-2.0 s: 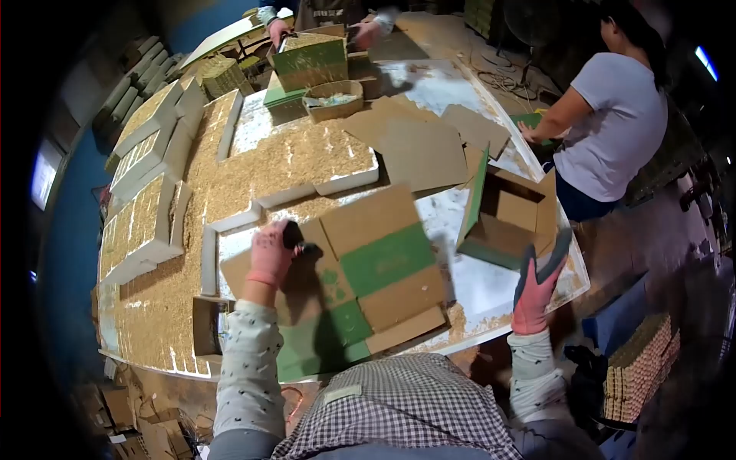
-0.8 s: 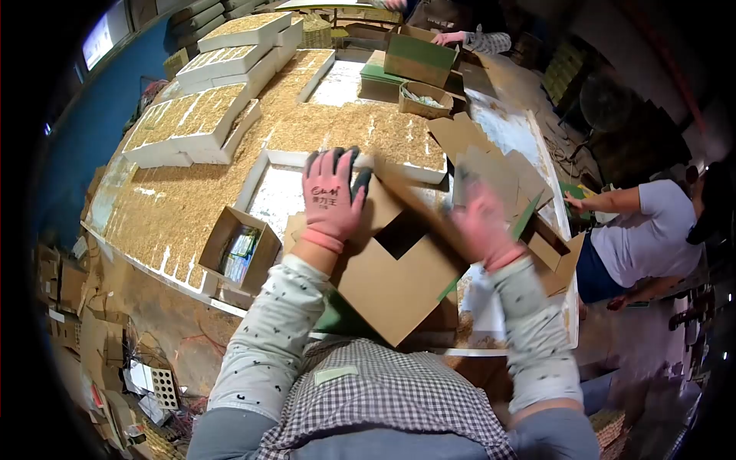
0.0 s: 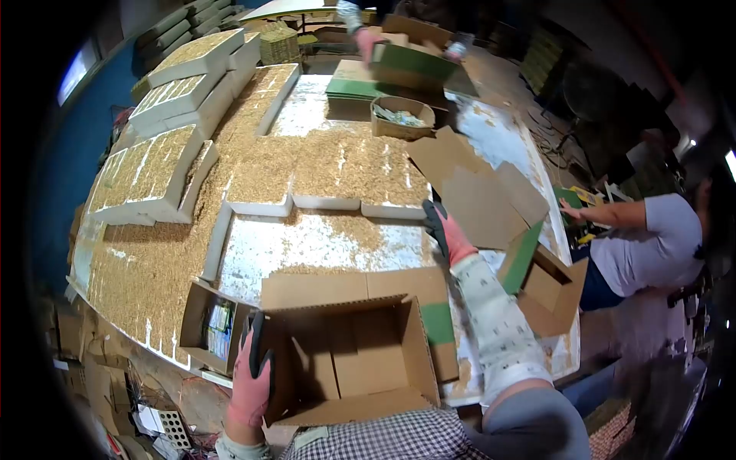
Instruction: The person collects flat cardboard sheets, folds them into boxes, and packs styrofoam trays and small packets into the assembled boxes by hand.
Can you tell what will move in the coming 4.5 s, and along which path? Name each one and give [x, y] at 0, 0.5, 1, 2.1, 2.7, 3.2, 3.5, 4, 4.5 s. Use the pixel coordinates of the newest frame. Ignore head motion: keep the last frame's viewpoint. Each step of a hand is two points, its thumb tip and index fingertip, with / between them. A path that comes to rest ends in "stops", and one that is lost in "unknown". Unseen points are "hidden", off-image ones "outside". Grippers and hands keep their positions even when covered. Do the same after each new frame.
green and brown cardboard box: [347, 359] [349, 353] [343, 356] [343, 356] [343, 356] [352, 345] [408, 374] [579, 323] [561, 293]
filled styrofoam tray: [393, 175] [402, 177] [342, 319] [358, 350] hidden hidden hidden hidden hidden
flat cardboard sheet: [477, 207] [477, 207] [477, 207] [420, 186] [356, 359] [348, 349] stops
left hand: [269, 359]/[257, 327] [265, 357]/[250, 322] [255, 304]/[262, 285] [283, 338]/[271, 327] [307, 373]/[323, 347] [309, 364]/[281, 325] [336, 354]/[337, 333] [539, 206]/[540, 217] [509, 277]/[514, 263]
right hand: [431, 208]/[426, 209] [453, 189]/[444, 181] [437, 288]/[417, 257] [424, 219]/[427, 187] [386, 396]/[395, 372] [413, 351]/[425, 334] [453, 411]/[463, 378] [554, 351]/[552, 344] [568, 345]/[557, 338]

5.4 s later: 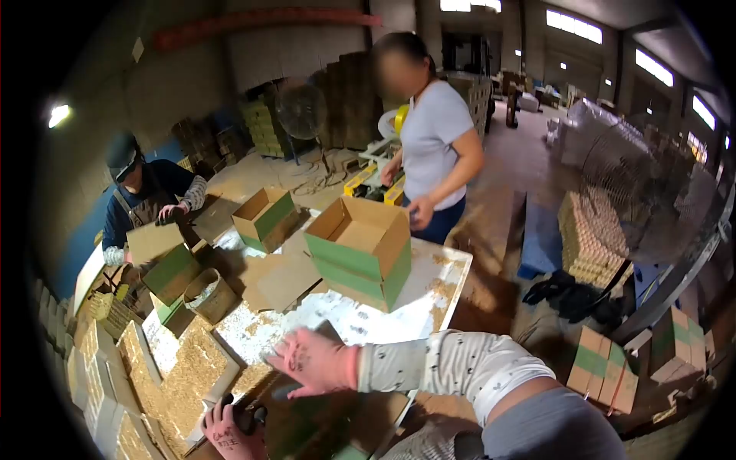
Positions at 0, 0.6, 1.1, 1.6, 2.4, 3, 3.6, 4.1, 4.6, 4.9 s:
green and brown cardboard box: [316, 408] [290, 448] [299, 431] [292, 433] [269, 434] outside [286, 432] [283, 425] stops
filled styrofoam tray: [144, 456] [144, 456] [144, 456] [144, 456] [167, 450] [271, 415] [297, 428] stops
small printed packet: hidden hidden hidden hidden hidden hidden outside [291, 416] stops
flat cardboard sheet: [285, 279] [285, 279] [285, 279] [285, 279] [285, 279] [285, 279] [285, 279] [285, 279] [265, 339] [208, 318]
left hand: [259, 421]/[237, 408] outside/[200, 442] [234, 425]/[203, 418] outside outside outside outside [264, 450]/[238, 434] outside/[253, 452] outside
right hand: [293, 395]/[275, 352] [296, 429]/[247, 414] [263, 384]/[242, 359] [330, 420]/[317, 412] [320, 434]/[273, 406] [322, 394]/[302, 386] [273, 402]/[266, 385] [299, 289]/[295, 286] [278, 321]/[287, 314] [226, 330]/[221, 323]

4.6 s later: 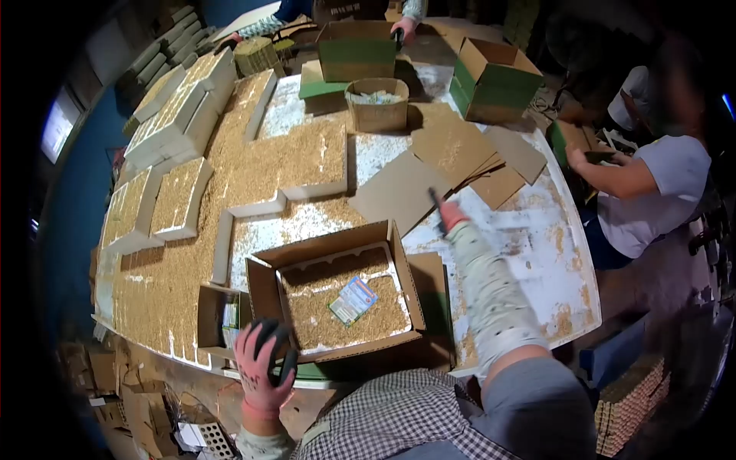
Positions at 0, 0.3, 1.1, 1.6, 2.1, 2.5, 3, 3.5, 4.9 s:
green and brown cardboard box: [336, 301] [336, 301] [336, 309] [486, 285] [555, 246] stops
green and brown cardboard box: [428, 310] [428, 310] [428, 310] [428, 310] [359, 334] [324, 307] [364, 307] [353, 325] [327, 324]
filled styrofoam tray: [175, 310] [175, 310] [175, 310] [175, 310] [175, 310] [175, 310] [175, 310] [175, 310] [140, 297]
flat cardboard sheet: [399, 192] [373, 135] [340, 309] [340, 309] hidden hidden hidden hidden hidden
left hand: [282, 358]/[280, 329] [261, 390]/[251, 368] [253, 329]/[253, 312] [355, 271]/[352, 252] [334, 319]/[321, 288] outside [325, 303]/[308, 297] [228, 363]/[213, 332] [221, 337]/[217, 314]
right hand: [431, 193]/[442, 193] [385, 170]/[386, 156] [385, 267]/[382, 259] [530, 333]/[520, 323] [427, 351]/[454, 296] [334, 260]/[341, 207] [361, 347]/[347, 333] [435, 287]/[435, 271] [385, 373]/[350, 327]

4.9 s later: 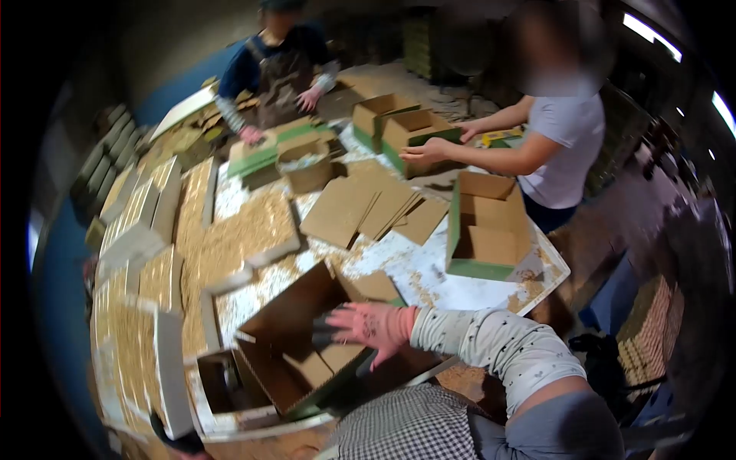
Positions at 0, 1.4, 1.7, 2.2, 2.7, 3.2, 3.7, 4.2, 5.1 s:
green and brown cardboard box: [311, 343] [308, 334] [308, 334] [308, 334] [313, 350] [502, 249] [463, 198] stops
green and brown cardboard box: [377, 293] [377, 293] [377, 293] [377, 293] [377, 293] [377, 293] [337, 335] [293, 319] [327, 343]
filled styrofoam tray: [147, 362] [318, 342] [318, 342] hidden hidden hidden hidden hidden hidden
small printed packet: hidden [214, 362] [320, 308] hidden hidden hidden hidden hidden hidden
flat cardboard sheet: [423, 221] [418, 211] [346, 236] [281, 344] [281, 344] hidden hidden hidden hidden
left hand: [224, 372]/[217, 355] [210, 373]/[191, 366] [265, 369]/[247, 335] [262, 384]/[241, 354] [293, 377]/[264, 359] [328, 273]/[328, 263] [314, 319]/[302, 292] [347, 420]/[352, 405] [268, 321]/[254, 315]
right hand: [370, 366]/[326, 332] [402, 232]/[423, 215] [375, 250]/[372, 244] [342, 303]/[340, 294] [348, 339]/[363, 310] [527, 314]/[511, 303] [495, 235]/[521, 222] [300, 265]/[290, 227] [360, 280]/[357, 280]

